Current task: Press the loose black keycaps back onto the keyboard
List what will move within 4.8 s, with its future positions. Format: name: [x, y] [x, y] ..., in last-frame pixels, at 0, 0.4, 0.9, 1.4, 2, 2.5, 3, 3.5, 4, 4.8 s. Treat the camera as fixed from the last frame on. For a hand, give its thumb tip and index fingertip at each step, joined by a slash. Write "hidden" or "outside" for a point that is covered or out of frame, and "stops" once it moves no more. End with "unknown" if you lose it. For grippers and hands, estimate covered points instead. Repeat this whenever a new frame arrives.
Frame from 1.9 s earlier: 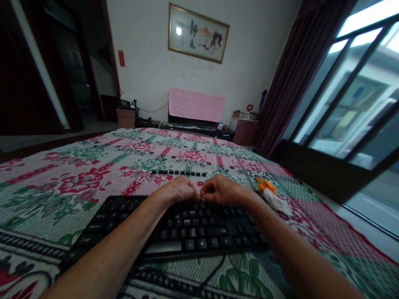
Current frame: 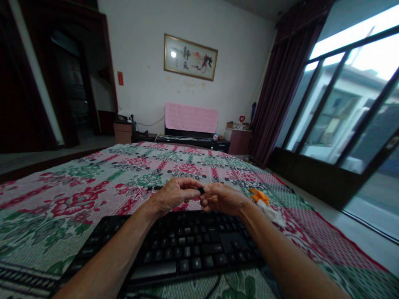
black keycap: [202, 190] [201, 192] [199, 197] [196, 198] [195, 200] [194, 198] [199, 204] [197, 213] stops
left hand: [200, 194]/[204, 189] [197, 194]/[200, 190] [196, 197]/[201, 193] [194, 199]/[197, 192] [195, 199]/[196, 194] [195, 197]/[193, 194] [184, 211]/[185, 212] stops
right hand: [207, 190]/[202, 193] [205, 192]/[200, 194] [204, 199]/[200, 194] [202, 202]/[197, 198] [199, 205]/[196, 201] [200, 200]/[197, 201] [205, 206]/[202, 205] [203, 214]/[200, 214] stops

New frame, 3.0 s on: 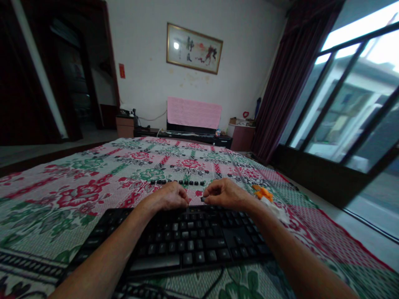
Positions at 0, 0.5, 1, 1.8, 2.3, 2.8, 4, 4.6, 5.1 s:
black keycap: [203, 199] [200, 207] stops
left hand: [187, 205]/[187, 207] [186, 205]/[186, 207] [185, 204]/[186, 207] [185, 205]/[185, 208] [186, 206]/[186, 208] [187, 205]/[185, 208] [196, 209]/[195, 210] stops
right hand: [208, 201]/[205, 200] [206, 209]/[203, 209] [205, 208]/[202, 208] [207, 208]/[202, 210] [207, 208]/[203, 210] [206, 209]/[202, 211] [204, 205]/[204, 209] [206, 208]/[202, 209] [207, 212]/[200, 209]

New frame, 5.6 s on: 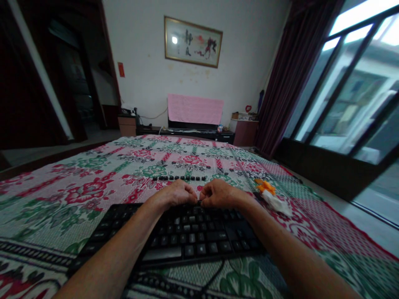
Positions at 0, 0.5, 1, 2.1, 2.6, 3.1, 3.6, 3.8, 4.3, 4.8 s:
black keycap: [199, 203] [201, 205] [200, 205] [200, 205] [200, 204] [199, 203] [200, 203] [202, 201] [205, 194] [206, 194]
left hand: [195, 202]/[196, 203] [198, 204]/[199, 203] [197, 205]/[198, 202] [198, 206]/[197, 205] [199, 206]/[197, 205] [195, 203]/[195, 203] [182, 205]/[181, 210] [180, 205]/[180, 210] [185, 196]/[187, 200] [185, 196]/[189, 197]
right hand: [206, 204]/[204, 205] [206, 204]/[204, 204] [208, 203]/[206, 205] [206, 203]/[208, 205] [206, 204]/[207, 205] [207, 204]/[204, 207] [207, 205]/[205, 207] [208, 202]/[206, 204] [211, 193]/[208, 193] [213, 196]/[209, 195]

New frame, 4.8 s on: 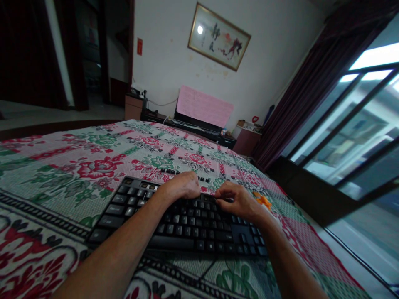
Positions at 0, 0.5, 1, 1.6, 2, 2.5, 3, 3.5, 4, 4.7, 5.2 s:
black keycap: [208, 180] [208, 180] [208, 180] [208, 180] [208, 180] [208, 180] [208, 180] [209, 181] [209, 197] stops
right hand: [221, 201]/[218, 199] [221, 201]/[217, 200] [220, 201]/[217, 200] [219, 201]/[216, 200] [220, 202]/[217, 202] [219, 203]/[216, 200] [222, 182]/[219, 181] [211, 182]/[209, 182] [214, 200]/[209, 197] stops

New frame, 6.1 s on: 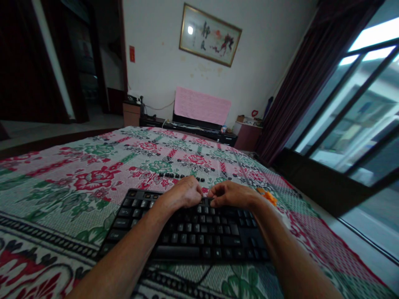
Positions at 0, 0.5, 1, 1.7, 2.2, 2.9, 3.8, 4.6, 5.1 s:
black keycap: [202, 180] [202, 180] [205, 181] [199, 200] [197, 202] [198, 203] [200, 203] [199, 203] hidden
left hand: [199, 198]/[202, 202] [196, 200]/[198, 204] [187, 200]/[188, 203] [187, 201]/[188, 202] [193, 200]/[191, 202] [197, 202]/[195, 203] [197, 204]/[197, 204] [197, 201]/[195, 202] [172, 191]/[174, 191]
right hand: [216, 206]/[210, 204] [210, 187]/[206, 186] [208, 183]/[205, 183] [205, 205]/[201, 206] [202, 205]/[202, 204] [205, 204]/[203, 206] [206, 204]/[203, 204] [206, 201]/[202, 203] [201, 180]/[199, 177]

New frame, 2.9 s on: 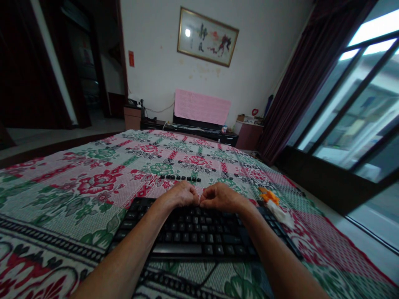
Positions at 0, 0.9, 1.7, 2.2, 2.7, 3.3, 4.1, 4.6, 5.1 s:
black keycap: [199, 180] [199, 180] [199, 180] [199, 179] [194, 197] [193, 203] [193, 202] hidden hidden
left hand: [198, 203]/[196, 204] [198, 205]/[198, 205] [198, 202]/[197, 203] [173, 193]/[175, 193] [180, 196]/[181, 198] [192, 202]/[188, 206] [191, 201]/[188, 203] [163, 198]/[163, 201] [170, 200]/[172, 202]
right hand: [206, 205]/[204, 206] [207, 205]/[204, 205] [207, 202]/[203, 204] [202, 181]/[200, 178] [200, 198]/[196, 198] [199, 206]/[197, 205] [199, 204]/[201, 206] [209, 198]/[211, 207] [214, 197]/[215, 204]

